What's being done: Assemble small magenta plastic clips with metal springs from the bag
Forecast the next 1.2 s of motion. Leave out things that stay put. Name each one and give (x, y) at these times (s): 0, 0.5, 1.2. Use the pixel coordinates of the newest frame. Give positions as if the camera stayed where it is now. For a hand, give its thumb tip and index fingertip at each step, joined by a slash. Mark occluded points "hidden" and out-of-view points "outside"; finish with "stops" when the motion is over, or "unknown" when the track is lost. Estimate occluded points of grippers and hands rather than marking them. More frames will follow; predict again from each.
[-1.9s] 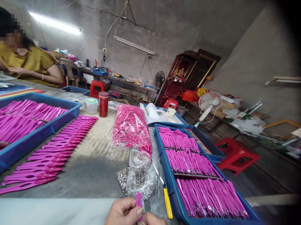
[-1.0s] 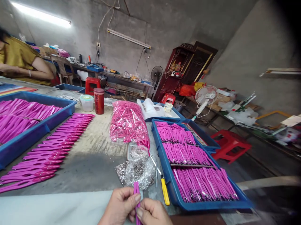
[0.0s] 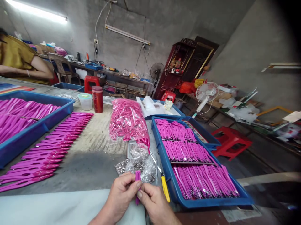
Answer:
magenta plastic clip body: (138, 184) (138, 177) (137, 175)
left hand: (142, 181)/(136, 194) (138, 178)/(134, 191) (139, 176)/(134, 188)
right hand: (137, 190)/(138, 203) (136, 184)/(135, 196) (136, 183)/(136, 196)

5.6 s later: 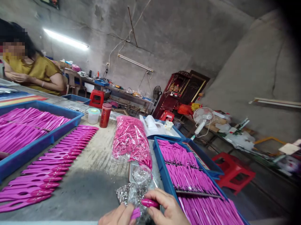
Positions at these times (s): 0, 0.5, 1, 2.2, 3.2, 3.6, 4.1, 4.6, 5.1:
glossy dark magenta pointed cap: (150, 203) (154, 222) outside outside outside outside outside outside outside
right hand: (151, 209)/(144, 205) outside/(148, 224) outside outside outside outside outside outside outside

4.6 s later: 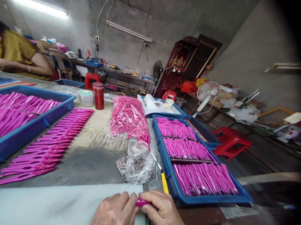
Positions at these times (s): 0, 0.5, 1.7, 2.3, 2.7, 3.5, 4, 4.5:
glossy dark magenta pointed cap: (142, 202) (142, 204) (141, 202) (140, 201) (136, 195) stops
left hand: (134, 202)/(136, 198) (134, 202)/(134, 206) (133, 202)/(133, 203) (132, 200)/(132, 204) (129, 197)/(129, 198) (127, 196)/(128, 200) stops
right hand: (142, 208)/(137, 206) (140, 210)/(135, 207) (141, 207)/(136, 207) (139, 205)/(134, 203) (146, 181)/(140, 179) (141, 168)/(138, 171) (141, 166)/(138, 170) (140, 185)/(141, 196)

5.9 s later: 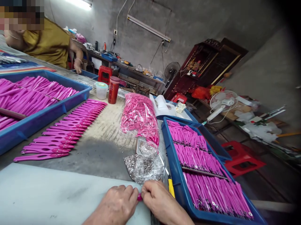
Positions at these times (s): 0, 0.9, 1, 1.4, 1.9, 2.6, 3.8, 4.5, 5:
glossy dark magenta pointed cap: (140, 198) (139, 196) (139, 195) (142, 194) (142, 194) (142, 194) (140, 188) stops
left hand: (131, 197)/(134, 201) (134, 193)/(134, 200) (135, 193)/(135, 200) (134, 193)/(134, 200) (133, 193)/(133, 198) (133, 193)/(133, 198) (134, 190)/(136, 190) stops
right hand: (147, 192)/(145, 203) (145, 193)/(147, 200) (145, 190)/(148, 198) (149, 166)/(146, 171) (148, 166)/(145, 168) (149, 166)/(145, 168) (151, 196)/(147, 202) (157, 194)/(154, 202) (158, 187)/(152, 192)

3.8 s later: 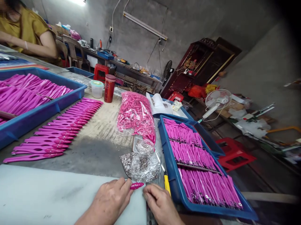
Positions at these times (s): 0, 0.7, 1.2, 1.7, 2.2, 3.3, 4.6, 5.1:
right hand: (147, 192)/(143, 199) (153, 191)/(150, 198) (154, 184)/(148, 188) (154, 183)/(149, 190) (155, 185)/(151, 191) (158, 187)/(153, 195) (154, 186)/(151, 192) (154, 187)/(153, 196)

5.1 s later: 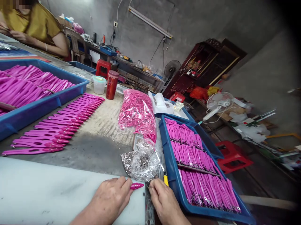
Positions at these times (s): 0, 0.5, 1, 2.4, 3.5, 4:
right hand: (153, 186)/(152, 196) (143, 188)/(141, 198) (142, 187)/(139, 196) (141, 187)/(139, 197) (140, 186)/(137, 197) (140, 185)/(142, 196)

